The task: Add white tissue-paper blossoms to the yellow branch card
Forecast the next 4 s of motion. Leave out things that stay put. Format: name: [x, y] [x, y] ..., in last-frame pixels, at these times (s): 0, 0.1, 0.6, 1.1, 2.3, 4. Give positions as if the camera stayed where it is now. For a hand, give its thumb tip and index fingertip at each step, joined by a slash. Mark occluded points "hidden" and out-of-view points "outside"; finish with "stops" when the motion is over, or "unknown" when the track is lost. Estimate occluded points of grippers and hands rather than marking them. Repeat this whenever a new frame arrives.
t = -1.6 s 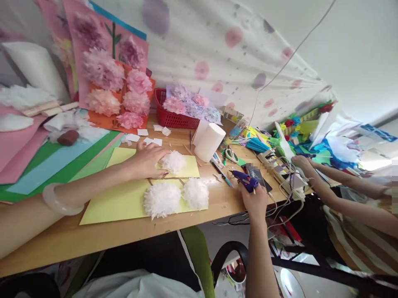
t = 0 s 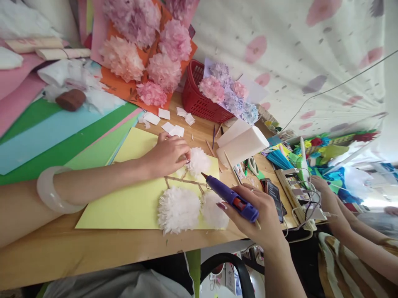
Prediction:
blue hot glue gun: [235, 200] [241, 200] [233, 197] [225, 194] [236, 192] [273, 208]
left hand: [187, 159]/[187, 161] [187, 161]/[189, 160] [199, 170]/[198, 157] [198, 165]/[197, 158] [196, 165]/[196, 158] [179, 147]/[184, 148]
right hand: [220, 203]/[229, 204] [224, 202]/[232, 202] [223, 201]/[227, 198] [215, 197]/[221, 196] [226, 193]/[232, 196] [268, 200]/[259, 204]

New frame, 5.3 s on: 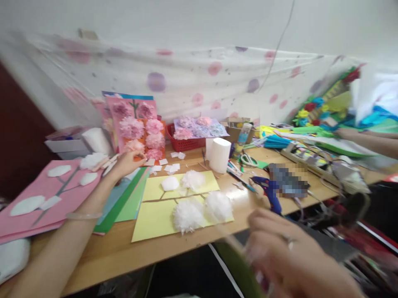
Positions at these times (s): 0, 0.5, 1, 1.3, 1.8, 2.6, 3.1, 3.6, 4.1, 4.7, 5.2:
thin wooden stick: hidden hidden [286, 201] [248, 202] [216, 196] [211, 198] [216, 196] [237, 198] [226, 202] [235, 198] [238, 203]
left hand: [147, 161]/[146, 162] [174, 171]/[171, 171] [190, 177]/[185, 178] [195, 186]/[190, 187] [193, 182]/[192, 183] [187, 199]/[189, 169] [187, 200]/[189, 170] [185, 199]/[191, 170] [114, 158]/[114, 159] [124, 162]/[125, 163] [126, 159]/[126, 161]

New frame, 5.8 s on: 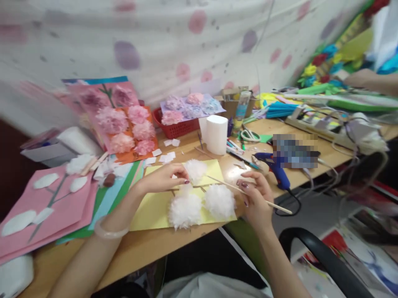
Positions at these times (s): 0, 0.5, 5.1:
thin wooden stick: [248, 194] [232, 192] hidden
left hand: [187, 179]/[186, 182] [200, 174]/[199, 175] [145, 151]/[143, 152]
right hand: [241, 183]/[242, 176] [227, 182]/[224, 177] unknown

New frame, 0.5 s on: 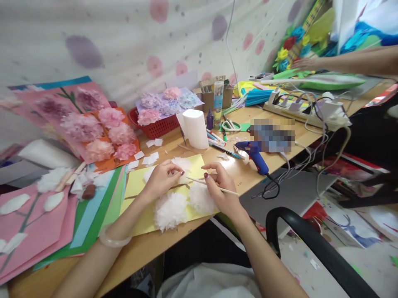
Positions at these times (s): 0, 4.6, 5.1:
left hand: [182, 172]/[182, 173] [121, 156]/[121, 157] [131, 156]/[130, 157]

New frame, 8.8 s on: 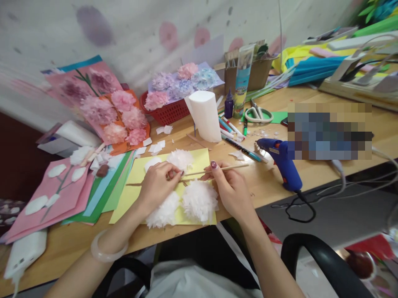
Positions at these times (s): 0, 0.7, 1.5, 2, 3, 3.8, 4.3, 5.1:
thin wooden stick: [216, 170] [211, 171] [225, 168] [216, 164] [252, 197] [230, 180] [222, 173] [225, 176]
left hand: [180, 172]/[179, 177] [176, 183]/[164, 157] [176, 186]/[168, 155] [177, 181]/[177, 146] [176, 167]/[177, 152] [107, 156]/[113, 153] [104, 165]/[110, 155] [117, 170]/[125, 162]
right hand: [213, 162]/[204, 178] [206, 167]/[200, 177] [223, 160]/[214, 170] [209, 158]/[203, 169] [259, 178]/[242, 192] unknown

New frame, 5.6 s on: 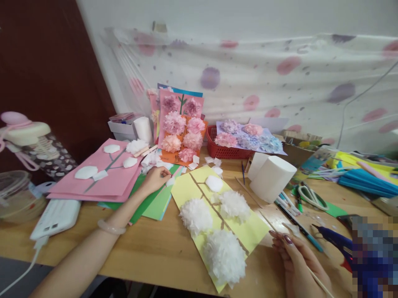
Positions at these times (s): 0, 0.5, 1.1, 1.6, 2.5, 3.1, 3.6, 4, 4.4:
thin wooden stick: [297, 257] [309, 265] [297, 256] [298, 259] [300, 264] [301, 265] [303, 268] [302, 265] [308, 267]
left hand: [171, 175]/[170, 177] [170, 167]/[170, 168] [163, 173]/[170, 165] [150, 158]/[153, 152] [165, 174]/[171, 165] [165, 171]/[170, 157] [172, 182]/[176, 164] [168, 174]/[171, 159] [187, 184]/[184, 168]
right hand: [283, 239]/[281, 236] [293, 241]/[285, 236] [285, 238]/[273, 229] unknown

